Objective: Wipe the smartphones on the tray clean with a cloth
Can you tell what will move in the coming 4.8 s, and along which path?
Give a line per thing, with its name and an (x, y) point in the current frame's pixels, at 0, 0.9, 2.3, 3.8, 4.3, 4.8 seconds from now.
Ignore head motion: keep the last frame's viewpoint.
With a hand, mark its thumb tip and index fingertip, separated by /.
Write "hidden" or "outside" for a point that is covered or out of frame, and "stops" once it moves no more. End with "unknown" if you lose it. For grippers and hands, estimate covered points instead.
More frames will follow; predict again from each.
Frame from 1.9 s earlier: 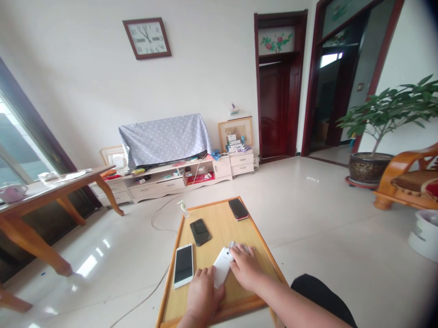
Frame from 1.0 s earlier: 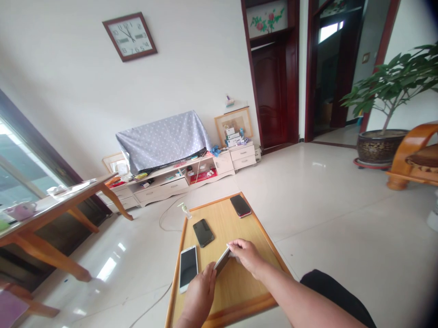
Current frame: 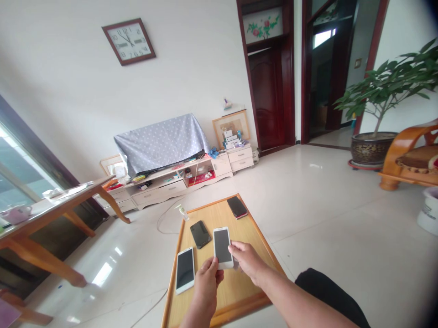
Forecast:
small white smartphone: (222, 247) (231, 207) (236, 206) stops
black smartphone: (200, 234) (200, 234) (199, 233) (217, 281) (215, 288) (212, 294)
small grey-white cloth: (235, 261) (247, 226) (245, 223) hidden hidden (204, 301)
left hand: (218, 258)/(220, 258) (231, 204)/(232, 207) (221, 212)/(216, 209) (194, 325)/(190, 305) outside/(182, 311) outside
right hand: (229, 245)/(227, 251) (246, 217)/(246, 223) (245, 213)/(243, 219) unknown

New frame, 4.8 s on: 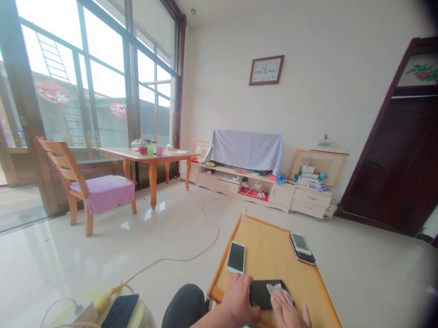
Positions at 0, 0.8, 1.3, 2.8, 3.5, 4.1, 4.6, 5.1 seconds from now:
black smartphone: (264, 293) (267, 295) (264, 293) (259, 288) (267, 288) (269, 287) stops
small grey-white cloth: (276, 291) (257, 292) (259, 287) (272, 285) (274, 294) (262, 288) (262, 279) (259, 284)
left hand: (257, 313)/(253, 289) (254, 306)/(252, 283) (254, 308)/(251, 281) (256, 307)/(251, 282) (258, 304)/(255, 283) (256, 299)/(253, 277) (257, 301)/(253, 275) (253, 296)/(253, 274)
right hand: (275, 308)/(268, 295) (255, 301)/(251, 290) (257, 298)/(252, 289) (269, 294)/(265, 286) (271, 304)/(270, 294) (261, 294)/(255, 284) (257, 285)/(251, 275) (255, 291)/(250, 279)

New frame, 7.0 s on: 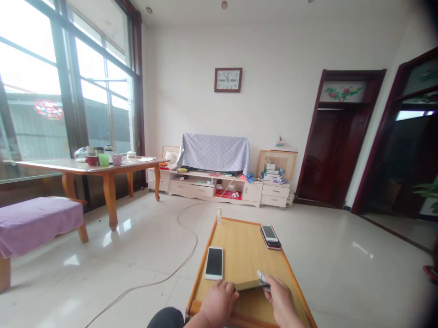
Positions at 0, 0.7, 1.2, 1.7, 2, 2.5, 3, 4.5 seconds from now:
small grey-white cloth: (262, 279) (260, 278) (260, 278) (260, 276) (247, 286) (247, 290) (257, 280) (266, 277)
left hand: (237, 293)/(235, 295) (232, 273)/(232, 283) (247, 306)/(237, 283) (242, 303)/(237, 282) (239, 302)/(237, 281) (238, 301)/(237, 282) (241, 301)/(239, 281) (242, 302)/(236, 274)
right hand: (266, 275)/(264, 278) (263, 278)/(263, 279) (264, 282)/(261, 287) (263, 282)/(259, 283) (251, 295)/(244, 286) (248, 300)/(242, 292) (253, 295)/(251, 283) (265, 284)/(261, 280)

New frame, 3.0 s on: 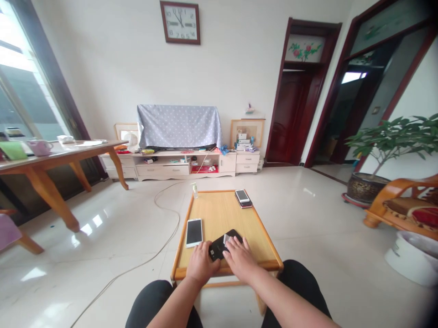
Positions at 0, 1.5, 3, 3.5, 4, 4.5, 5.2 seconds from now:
black smartphone: (223, 245) (223, 245) hidden (221, 237) (226, 217) (229, 204) (232, 203)
small grey-white cloth: (228, 240) (236, 236) (240, 225) (248, 217) (252, 214) (250, 213) (247, 212)
right hand: (225, 253)/(224, 244) (235, 241)/(232, 238) (242, 235)/(237, 225) (254, 220)/(246, 220) (256, 214)/(252, 217) (254, 214)/(250, 215) (251, 212)/(247, 214)

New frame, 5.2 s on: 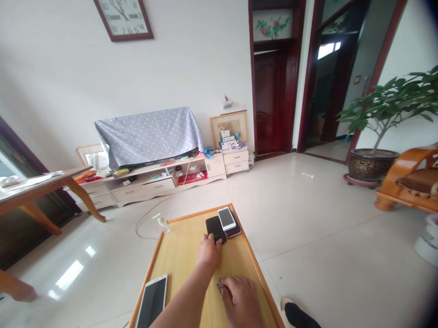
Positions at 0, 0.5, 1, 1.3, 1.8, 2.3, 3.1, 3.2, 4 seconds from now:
large white smartphone with black label on back: (152, 303) (152, 303) (156, 310) (182, 318) outside outside outside outside outside
small grey-white cloth: (220, 286) (216, 293) (207, 314) (201, 324) outside outside outside outside outside
left hand: (220, 240)/(215, 238) (208, 267)/(204, 255) outside outside outside outside outside outside outside
right hand: (226, 286)/(221, 289) (223, 296)/(218, 295) (213, 320)/(208, 314) outside/(202, 325) outside outside outside outside outside

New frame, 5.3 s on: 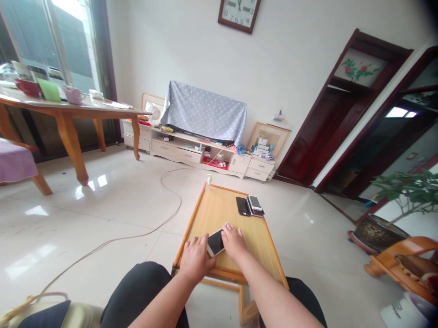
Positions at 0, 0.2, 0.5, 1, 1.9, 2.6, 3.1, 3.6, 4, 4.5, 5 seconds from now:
large white smartphone with black label on back: (218, 241) (218, 241) (221, 242) (221, 246) (220, 246) (220, 246) (220, 246) (217, 248) (221, 246) (220, 247) (223, 249)
small grey-white cloth: (226, 227) (231, 232) (235, 237) (235, 234) (230, 237) (217, 237) (229, 237) (225, 237) (228, 249) (229, 233) (236, 241)
left hand: (211, 257)/(209, 236) (211, 256)/(210, 239) (213, 255)/(214, 245) (208, 239)/(209, 240) (213, 257)/(207, 239) (210, 258)/(208, 236) (211, 259)/(209, 239) (211, 260)/(209, 239) (211, 261)/(209, 240) (211, 263)/(210, 245) (211, 261)/(210, 246)
right hand: (223, 234)/(222, 227) (230, 238)/(230, 230) (236, 242)/(233, 238) (239, 233)/(235, 230) (228, 246)/(227, 235) (217, 242)/(214, 235) (225, 245)/(223, 237) (219, 242)/(219, 236) (225, 255)/(223, 247) (227, 235)/(224, 233) (235, 252)/(232, 242)

